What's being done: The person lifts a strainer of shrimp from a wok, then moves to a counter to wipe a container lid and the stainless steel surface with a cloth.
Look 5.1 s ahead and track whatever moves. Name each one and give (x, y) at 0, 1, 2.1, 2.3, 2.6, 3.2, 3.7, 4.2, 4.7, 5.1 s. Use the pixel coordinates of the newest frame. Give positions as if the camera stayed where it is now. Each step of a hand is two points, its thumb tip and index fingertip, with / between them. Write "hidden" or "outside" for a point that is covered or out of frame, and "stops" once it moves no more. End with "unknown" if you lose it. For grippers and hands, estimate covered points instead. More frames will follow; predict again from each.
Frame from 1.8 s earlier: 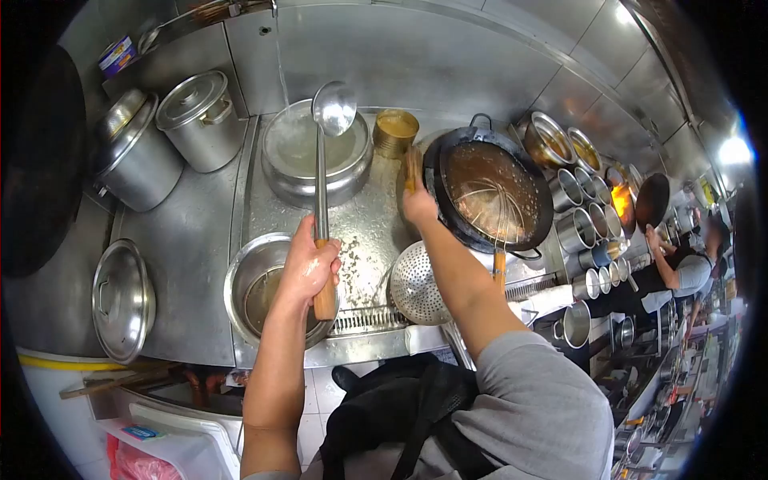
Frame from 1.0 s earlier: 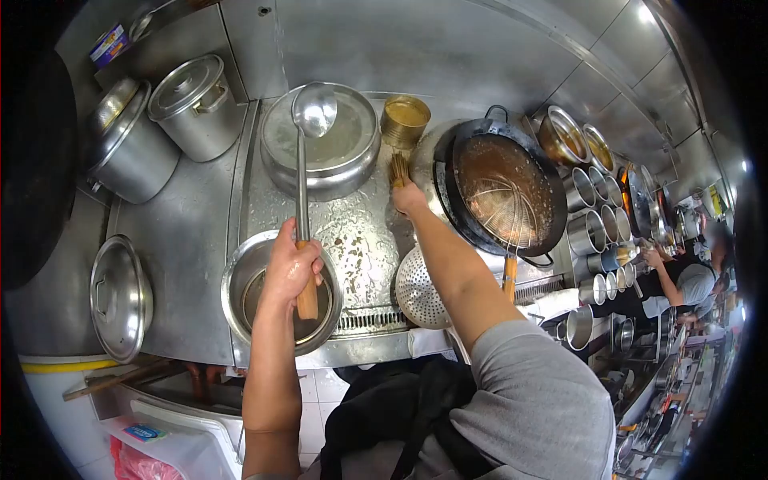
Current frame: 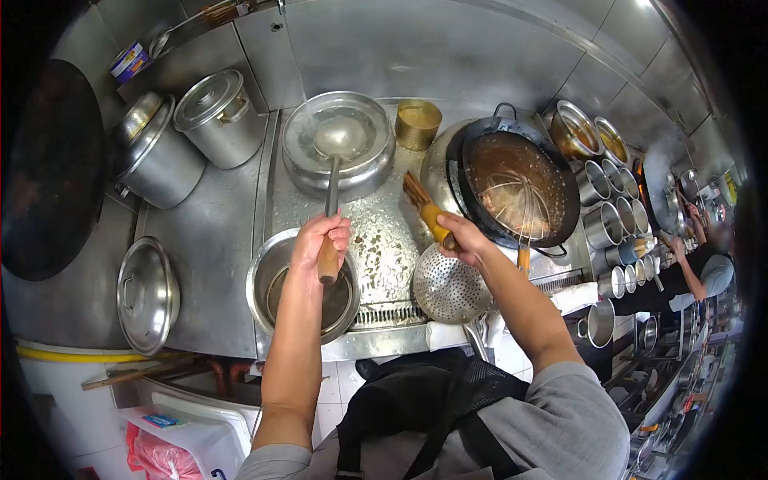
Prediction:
long steel ladle with wooden handle: (334, 190) (315, 259) (315, 181) (327, 174) (346, 176) (352, 210) (335, 262) (351, 299) (407, 329) (473, 355)
bamboo wok brush: (428, 210) (389, 279) (403, 266) (416, 261) (430, 242) (418, 191) (398, 221) (401, 308) (459, 334) (580, 311)
left hand: (337, 213)/(343, 208) (331, 315)/(326, 288) (333, 223)/(319, 200) (335, 205)/(324, 192) (356, 193)/(359, 196) (350, 251)/(354, 238) (343, 323)/(334, 287) (356, 349)/(354, 320) (398, 379)/(393, 357) (462, 396)/(452, 384)
right hand: (439, 215)/(436, 212) (396, 300)/(393, 282) (413, 261)/(414, 263) (433, 266)/(428, 261) (449, 248)/(442, 245) (425, 191)/(422, 193) (405, 243)/(408, 242) (410, 331)/(415, 321) (510, 366)/(497, 343) (620, 333)/(611, 317)

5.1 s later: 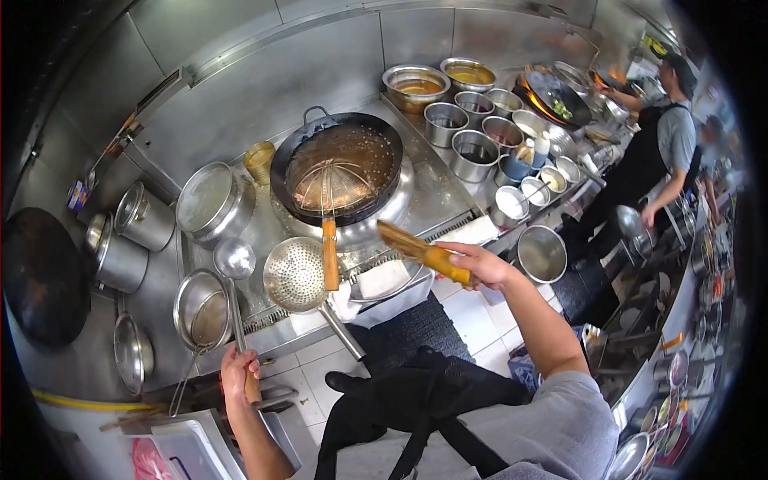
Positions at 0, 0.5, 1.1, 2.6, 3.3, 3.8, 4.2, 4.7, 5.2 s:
long steel ladle with wooden handle: (236, 312) (191, 285) (127, 167) (481, 206) (473, 223) stops
bamboo wok brush: (424, 252) (450, 211) (454, 219) stops
fine mesh skimmer with wire handle: (210, 320) (210, 320) (210, 320) (210, 320) (210, 320) (210, 320) (210, 320) (206, 312) (186, 199)
white hand towel: (396, 302) (396, 302) (396, 302) (396, 302) (398, 329) (432, 324) (393, 303) stops
left hand: (247, 350)/(243, 341) (207, 318)/(201, 306) (131, 185)/(125, 182) (428, 332)/(414, 324) (411, 382)/(398, 384) (426, 297)/(421, 294) (344, 376)/(335, 364) (202, 402)/(192, 396) (268, 345)/(259, 343)
right hand: (450, 254)/(437, 241) (458, 232)/(464, 205) (510, 282)/(516, 256) (534, 279)/(535, 270) (502, 275)/(493, 254) (432, 335)/(423, 335) (461, 328)/(451, 327) (420, 340)/(410, 332) (306, 347)/(288, 327)

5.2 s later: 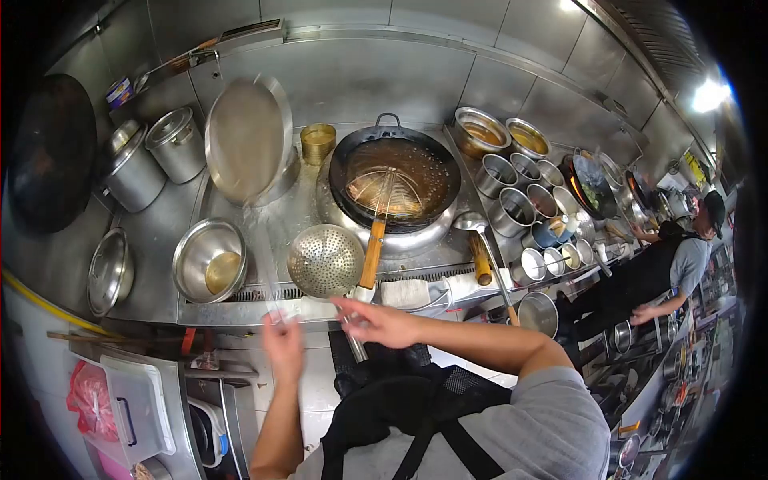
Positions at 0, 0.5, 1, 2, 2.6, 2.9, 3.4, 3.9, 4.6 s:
wire spider strainer with wooden handle: (385, 196) (385, 196) (382, 179) (397, 132) (356, 127) (296, 151) (312, 233) (322, 263) (325, 260)
fine mesh skimmer with wire handle: (246, 144) (456, 146) (431, 171) (456, 134) (325, 205) (417, 133) (467, 142) (450, 163) (456, 130)
batch of fried shrimp: (384, 193) (384, 193) (392, 196) (391, 114) (354, 125) (296, 150) (311, 231) (322, 261) (326, 259)
left hand: (298, 319)/(288, 315) (383, 270)/(379, 238) (383, 228)/(379, 220) (420, 215)/(417, 203) (398, 211)/(395, 202) (329, 246)/(329, 232) (327, 328)/(325, 317) (311, 350)/(312, 343) (292, 441)/(292, 439)
right hand: (349, 333)/(333, 308) (493, 240)/(487, 239) (473, 261)/(471, 242) (484, 228)/(481, 210) (424, 268)/(412, 266) (473, 218)/(466, 204) (501, 226)/(500, 208) (487, 236)/(483, 221) (489, 217)/(491, 194)

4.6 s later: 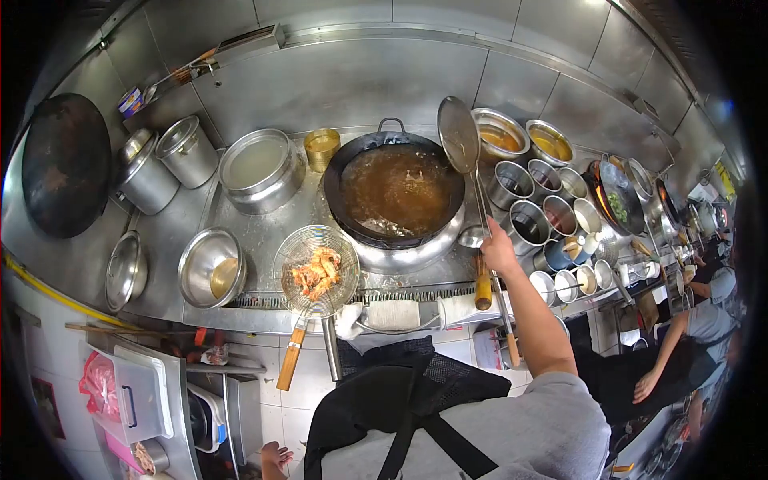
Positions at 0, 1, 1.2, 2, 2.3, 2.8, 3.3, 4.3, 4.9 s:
long steel ladle with wooden handle: (496, 288) (496, 288) (496, 288) (496, 288) (496, 288) (500, 289) (510, 288) (329, 190) (306, 308)
wire spider strainer with wooden handle: (314, 275) (314, 275) (314, 275) (314, 275) (314, 275) (314, 275) (301, 271) (253, 200) (273, 269)
fine mesh skimmer with wire handle: (458, 137) (369, 69) (326, 56) (205, 261) (213, 281) stops
batch of fried shrimp: (317, 272) (317, 272) (317, 272) (317, 272) (317, 272) (317, 272) (301, 270) (243, 193) (270, 270)
left hand: (276, 440)/(278, 438) (286, 462)/(289, 457) (285, 471)/(286, 463) (277, 456)/(273, 450) (272, 423)/(270, 414) (283, 357)/(293, 350) (311, 363)/(312, 360) (264, 320)/(260, 311) (277, 353)/(277, 348)
right hand: (485, 242)/(489, 215) (382, 158)/(379, 137) (337, 142)/(339, 114) (247, 313)/(242, 307) (215, 340)/(213, 346) (513, 358)/(529, 339) (513, 359)/(516, 351) (364, 309)/(353, 246) (337, 351)/(323, 335)

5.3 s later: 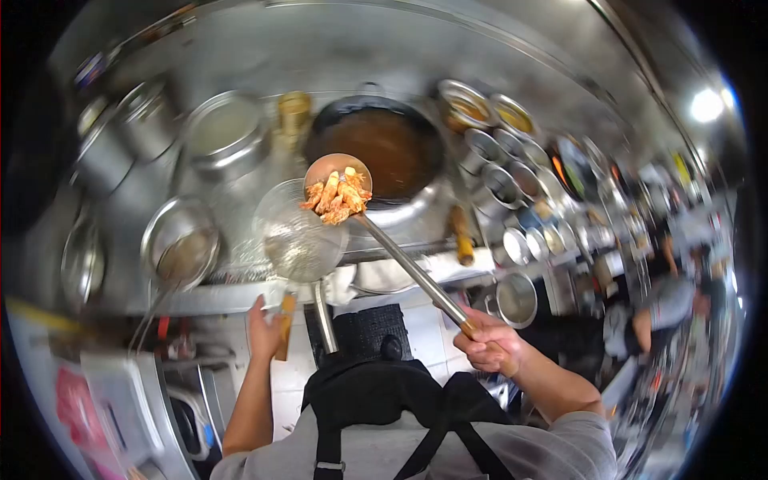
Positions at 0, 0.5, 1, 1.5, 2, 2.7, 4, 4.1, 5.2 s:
long steel ladle with wooden handle: (400, 256) (566, 441) outside outside (565, 455) (498, 268) (475, 255) stops
batch of fried shrimp: (337, 194) (574, 367) outside outside stops
left hand: (273, 312)/(260, 294) (410, 302)/(417, 285) (454, 402)/(463, 393) (458, 426)/(467, 419) (448, 410)/(457, 403) (295, 331)/(299, 320) (449, 316)/(455, 297) (444, 314)/(451, 294) (446, 308)/(443, 287)
right hand: (477, 329)/(445, 302) outside/(536, 461) outside outside outside (495, 344)/(509, 312) (511, 403)/(510, 399) (505, 417)/(503, 415) outside

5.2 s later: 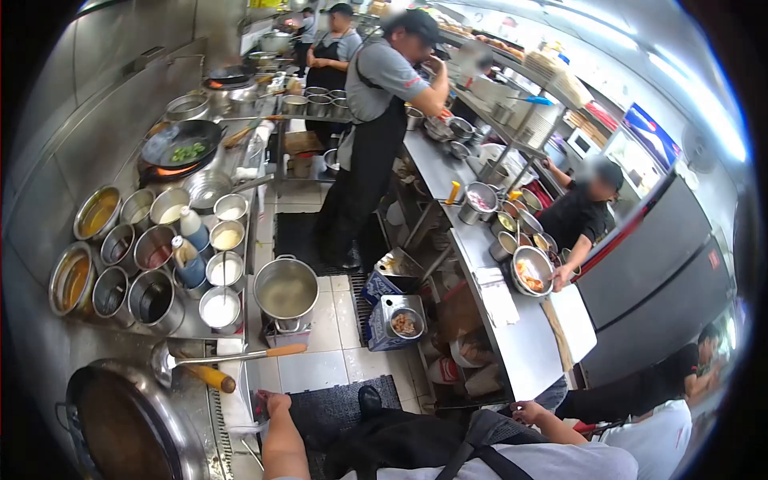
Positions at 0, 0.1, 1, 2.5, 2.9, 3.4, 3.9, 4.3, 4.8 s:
white hand towel: hidden hidden hidden (287, 450) (301, 454) (275, 453) (246, 426) hidden hidden
left hand: (283, 390)/(259, 387) (283, 390)/(260, 386) (315, 439)/(311, 443) outside/(353, 466) (344, 453)/(339, 453) (352, 457)/(349, 442) (348, 407)/(345, 397) (434, 383)/(434, 378) (500, 466)/(514, 458)
right hand: (514, 412)/(513, 402) (514, 418)/(513, 407) (502, 417)/(499, 409) (351, 477)/(335, 475) (406, 473)/(373, 466) (489, 415)/(482, 403) (505, 439)/(500, 438) (491, 443)/(486, 440) outside/(462, 473)

